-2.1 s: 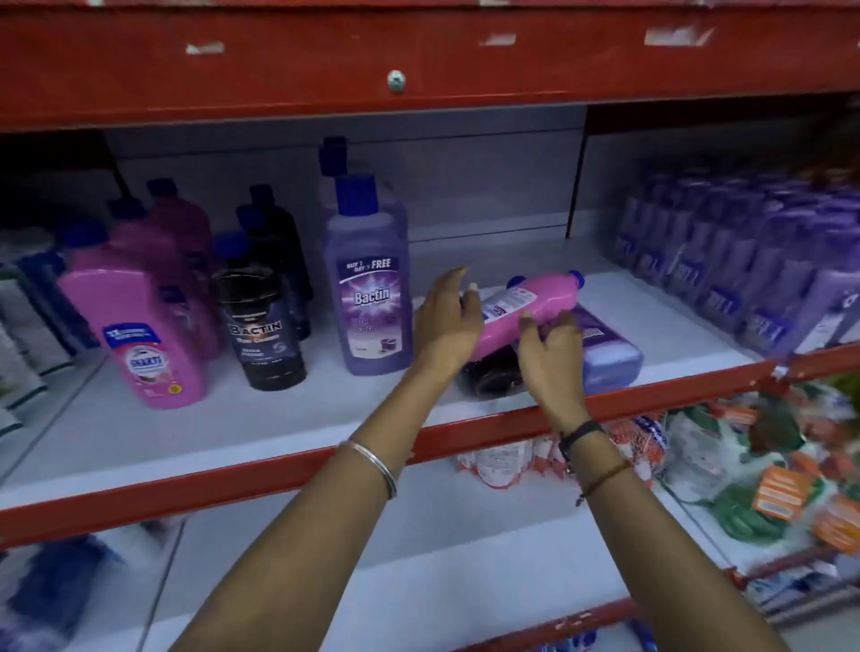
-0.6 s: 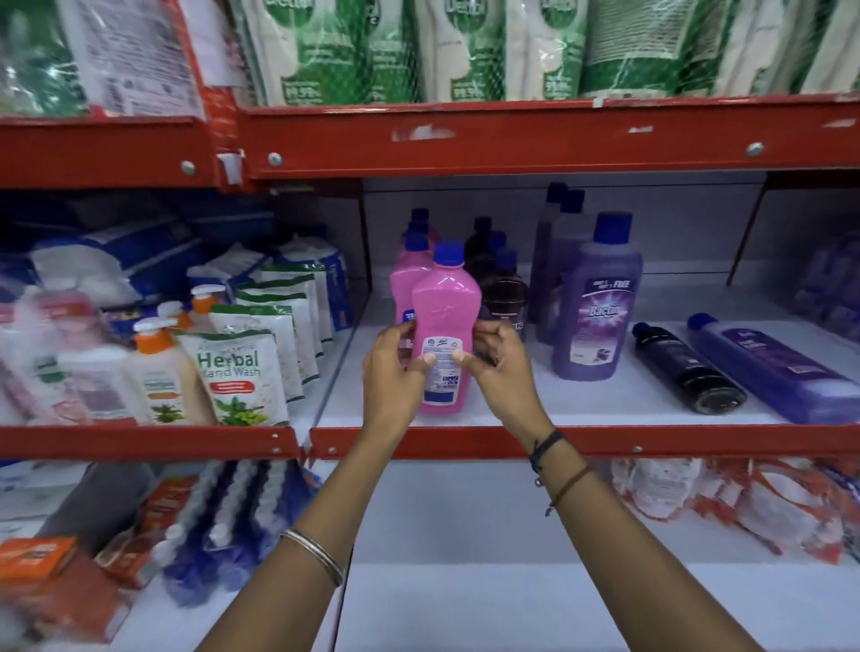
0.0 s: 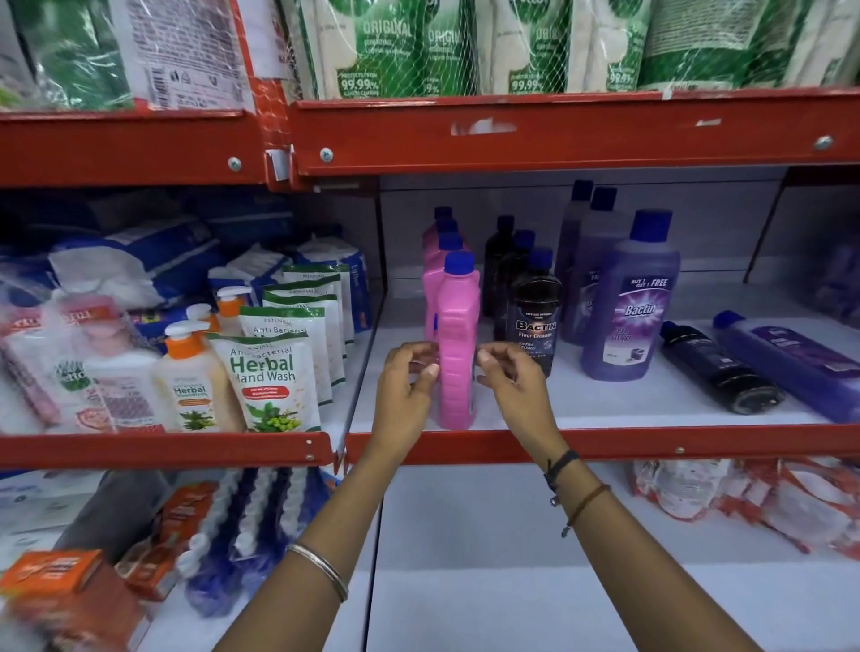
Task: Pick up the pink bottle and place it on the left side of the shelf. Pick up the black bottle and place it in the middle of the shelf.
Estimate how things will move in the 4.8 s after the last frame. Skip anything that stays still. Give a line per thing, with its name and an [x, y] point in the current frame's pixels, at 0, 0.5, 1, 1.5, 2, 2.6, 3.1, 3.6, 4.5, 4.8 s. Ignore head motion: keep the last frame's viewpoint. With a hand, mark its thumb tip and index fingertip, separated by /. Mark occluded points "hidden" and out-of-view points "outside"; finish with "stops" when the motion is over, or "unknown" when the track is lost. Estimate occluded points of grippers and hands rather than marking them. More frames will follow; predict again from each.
black Bactin bottle: [720, 368] [720, 368] [720, 368] [720, 368] [729, 362] [626, 330] [557, 345] [553, 348] stops
purple Bactin bottle: [801, 364] [801, 364] [801, 364] [801, 364] [801, 364] [801, 364] [801, 364] [801, 364] [801, 364] [782, 367]
left hand: [434, 364]/[435, 345] [450, 363]/[430, 337] [502, 372]/[481, 342] [712, 354]/[691, 354] [727, 379]/[672, 339] [616, 365]/[599, 318] [545, 379]/[529, 342] [559, 377]/[529, 338] [646, 378]/[640, 346] [754, 358]/[747, 335]
right hand: [478, 356]/[475, 351] [476, 365]/[474, 341] [555, 363]/[553, 342] [747, 348]/[741, 334] [736, 359]/[743, 353] [632, 345]/[641, 320] [564, 365]/[580, 340] [576, 356]/[567, 343] [678, 353]/[672, 339] [811, 341]/[811, 326]

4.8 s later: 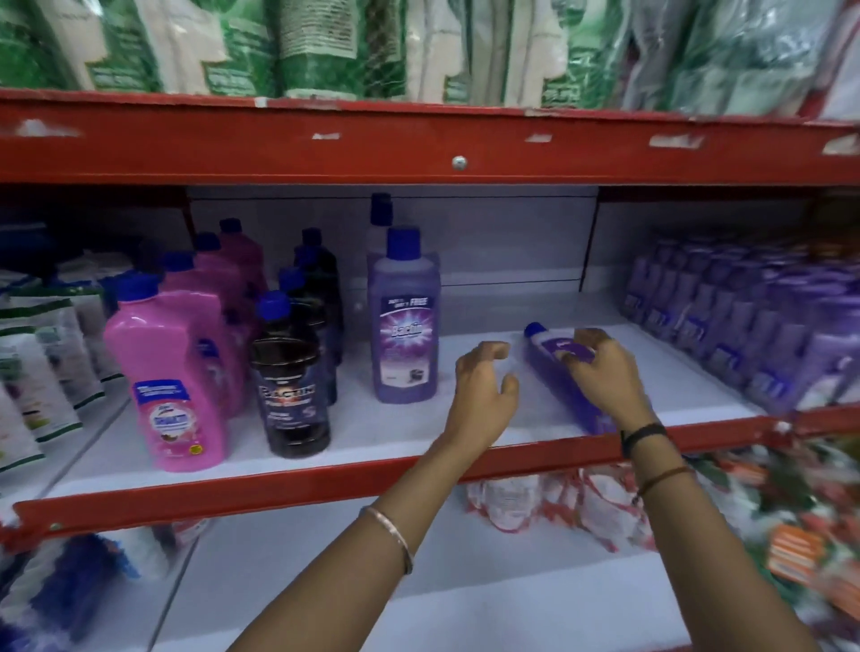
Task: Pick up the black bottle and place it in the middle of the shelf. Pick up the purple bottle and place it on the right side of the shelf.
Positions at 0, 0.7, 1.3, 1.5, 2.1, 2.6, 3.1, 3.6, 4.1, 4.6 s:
purple Bactin bottle: [571, 376] [575, 362] [481, 335] [435, 350] [423, 353] [418, 346] [418, 353] [423, 359] stops
left hand: [508, 376]/[506, 351] [577, 379]/[543, 350] [465, 376]/[447, 328] [422, 396]/[397, 343] [408, 405]/[380, 357] [415, 387]/[375, 349] [373, 386]/[371, 335] [357, 410]/[365, 360] [227, 386]/[242, 342] [195, 427]/[234, 364]
right hand: [565, 354]/[572, 338] [584, 358]/[594, 364] [484, 369]/[512, 335] [438, 389]/[468, 350] [439, 380]/[438, 369] [442, 369]/[445, 350] [481, 363]/[455, 348] [492, 382]/[472, 359] [317, 378]/[324, 348] [326, 402]/[324, 369]

